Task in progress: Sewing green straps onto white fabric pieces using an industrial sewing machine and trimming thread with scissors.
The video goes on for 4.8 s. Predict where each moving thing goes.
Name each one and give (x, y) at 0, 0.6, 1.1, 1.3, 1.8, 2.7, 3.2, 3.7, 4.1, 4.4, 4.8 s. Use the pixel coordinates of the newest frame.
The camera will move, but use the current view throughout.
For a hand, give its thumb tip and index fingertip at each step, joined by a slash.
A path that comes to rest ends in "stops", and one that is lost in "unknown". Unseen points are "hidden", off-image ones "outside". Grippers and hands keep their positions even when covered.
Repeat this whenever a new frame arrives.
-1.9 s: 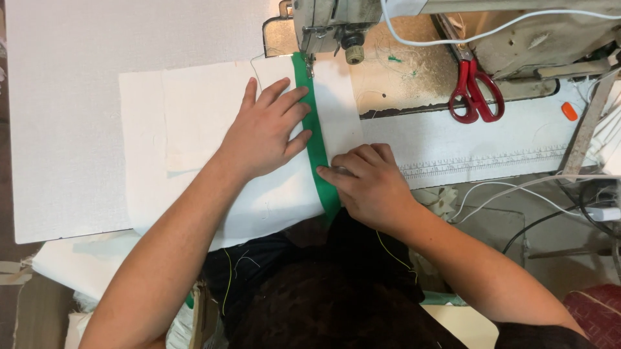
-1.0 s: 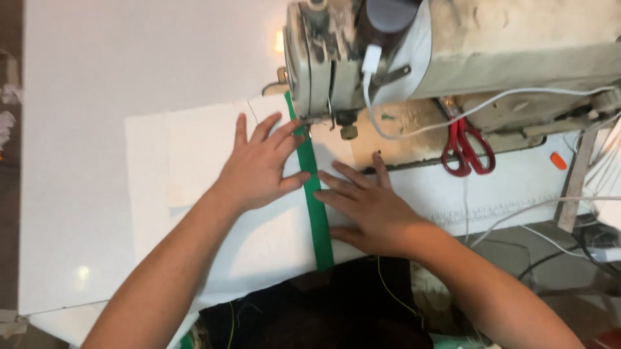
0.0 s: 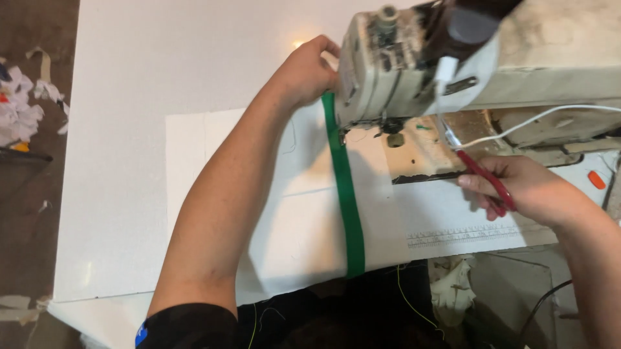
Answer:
white fabric piece: (283, 199) (283, 199) (283, 199) (283, 199) (283, 199) (283, 199) (279, 198) (279, 201) (275, 195) (273, 191) (272, 174)
green strap: (345, 186) (345, 186) (345, 186) (345, 186) (345, 186) (345, 186) (346, 200) (346, 191) (342, 184) (341, 180) (339, 162)
red-handled scissors: (473, 167) (407, 142) (464, 139) (472, 148) (399, 133) (478, 143) stops
left hand: (341, 84)/(340, 63) (339, 64)/(340, 44) (269, 65)/(279, 39) (301, 88)/(324, 68) (305, 71)/(313, 77) (306, 129)/(300, 111) (360, 303)/(361, 313) (333, 186)/(334, 169) (341, 188)/(337, 168) (340, 200)/(335, 170) (338, 173)/(332, 142)
right hand: (457, 184)/(478, 199) (387, 163)/(435, 172) (431, 152)/(465, 161) (441, 158)/(480, 183) (390, 151)/(420, 149) (465, 177)/(478, 160) (382, 232)/(379, 203) (374, 240)/(352, 233) (369, 249)/(347, 239) (366, 263)/(346, 231) (356, 242)/(344, 204)

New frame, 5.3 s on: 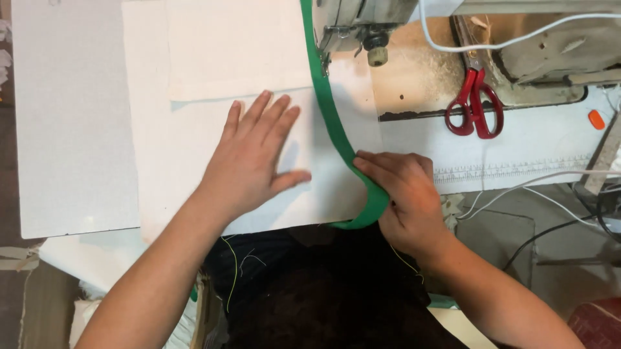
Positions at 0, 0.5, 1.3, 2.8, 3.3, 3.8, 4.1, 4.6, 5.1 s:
white fabric piece: (254, 109) (257, 118) (252, 80) (255, 115) stops
green strap: (328, 109) (327, 114) (324, 89) (327, 124) stops
metal ruler: (606, 155) (606, 155) (606, 155) (387, 189) (323, 216) (326, 239) (328, 253) (323, 258) (323, 259)
orange tailor's chalk: (596, 119) (596, 119) (596, 119) (596, 119) (596, 119) (611, 111) (391, 187) (345, 206) (343, 205)
left hand: (309, 172)/(295, 105) (326, 128)/(320, 94) (325, 115)/(318, 66) (303, 229)/(291, 202) (307, 190)/(304, 153) (311, 198)/(309, 160) (313, 203)/(313, 169) (314, 208)/(310, 175) (316, 207)/(312, 177)
right hand: (371, 185)/(353, 162) (356, 201)/(333, 184) (340, 196)/(329, 159) (395, 283)/(399, 274) (495, 144)/(510, 123) (595, 108)/(596, 110) (394, 189)/(389, 172) (347, 204)/(347, 204) (344, 202)/(345, 202)

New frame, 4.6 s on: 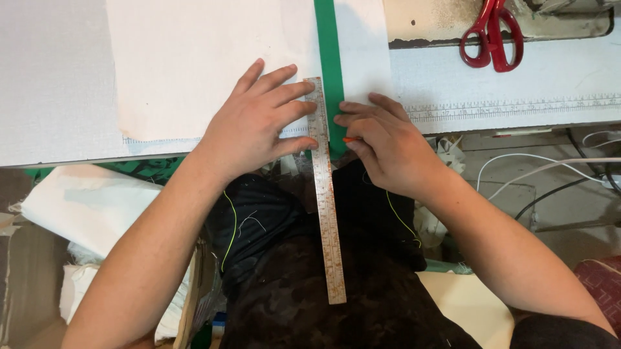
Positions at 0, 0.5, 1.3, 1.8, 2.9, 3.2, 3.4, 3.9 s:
white fabric piece: (247, 44) (247, 44) (247, 44) (247, 44) (247, 44) (247, 44) (247, 44) outside
green strap: (331, 63) (331, 63) (331, 63) (331, 63) (331, 63) (331, 63) (331, 63) (328, 22)
metal ruler: (325, 190) (326, 189) (323, 189) (323, 189) outside outside outside outside
orange tailor's chalk: (349, 141) (347, 140) (320, 71) (316, 74) (610, 72) stops
left hand: (315, 147)/(311, 111) (317, 146)/(314, 112) (321, 147)/(323, 114) (321, 147)/(324, 114) (288, 98)/(285, 56) (328, 98)/(325, 60) (329, 97)/(327, 62) (323, 85)/(320, 48)
right hand: (351, 139)/(351, 140) (347, 138)/(349, 137) (331, 67)/(327, 72) (328, 68)/(325, 74) (464, 166)/(438, 182) outside outside (365, 129)/(367, 100)

